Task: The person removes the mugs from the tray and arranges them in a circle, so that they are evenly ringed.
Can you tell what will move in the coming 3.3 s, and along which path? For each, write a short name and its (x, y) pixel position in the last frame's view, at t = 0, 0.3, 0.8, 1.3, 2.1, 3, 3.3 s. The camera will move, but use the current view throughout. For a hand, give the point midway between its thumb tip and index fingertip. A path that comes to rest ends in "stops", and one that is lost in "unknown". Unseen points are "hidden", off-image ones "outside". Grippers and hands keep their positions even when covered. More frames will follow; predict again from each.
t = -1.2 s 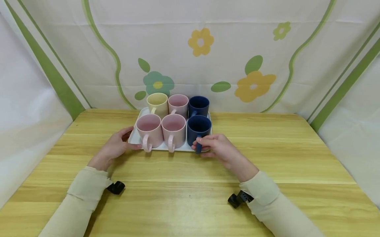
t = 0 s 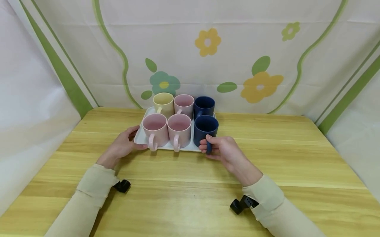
dark blue mug: (205, 132) (206, 131) (212, 124) (232, 112) (243, 116) (248, 118) (247, 116)
right hand: (203, 140) (205, 139) (212, 131) (230, 119) (244, 119) (250, 122) (250, 121)

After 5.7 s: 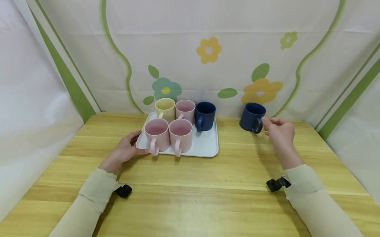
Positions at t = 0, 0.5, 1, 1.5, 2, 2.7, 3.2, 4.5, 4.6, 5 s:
pink mug: (180, 136) (180, 136) (180, 136) (181, 135) (184, 136) (187, 138) (202, 136) (236, 129) (235, 128) (234, 126)
right hand: (264, 119) (213, 136) (180, 148) (172, 148) (179, 144) (186, 145) (202, 144) (229, 131) (228, 130) (220, 129)

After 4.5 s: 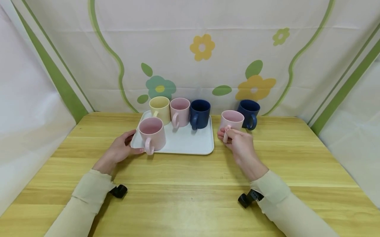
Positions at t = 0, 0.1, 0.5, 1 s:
right hand: (224, 128) (223, 127) (216, 127) (217, 122)

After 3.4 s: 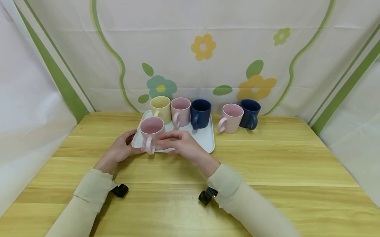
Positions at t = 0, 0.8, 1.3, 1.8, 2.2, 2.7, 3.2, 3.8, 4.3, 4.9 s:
pink mug: (153, 133) (153, 133) (153, 133) (158, 132) (160, 134) (169, 133) (179, 134) (206, 132) (230, 130) (258, 128)
right hand: (158, 140) (148, 146) (147, 147) (158, 141) (165, 138) (177, 138) (191, 138) (221, 135) (249, 134) (281, 135)

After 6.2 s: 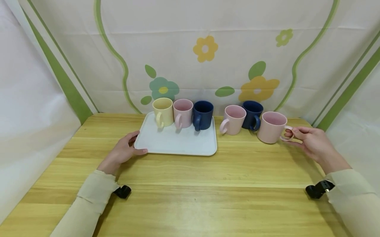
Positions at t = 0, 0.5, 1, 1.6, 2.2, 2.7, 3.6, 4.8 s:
dark blue mug: (203, 115) (203, 115) (203, 115) (203, 115) (203, 115) (203, 115) (203, 115) (205, 125)
right hand: (292, 130) (290, 127) (289, 123) (261, 109) (219, 118) (202, 125) (194, 122) (207, 131)

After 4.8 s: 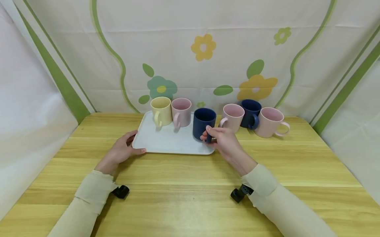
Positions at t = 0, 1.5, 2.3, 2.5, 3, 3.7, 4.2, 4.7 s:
dark blue mug: (204, 124) (245, 135) (265, 139) (268, 139) (272, 139) stops
right hand: (205, 130) (251, 147) (273, 147) (275, 147) (281, 149) (278, 149) (279, 150) (288, 141)

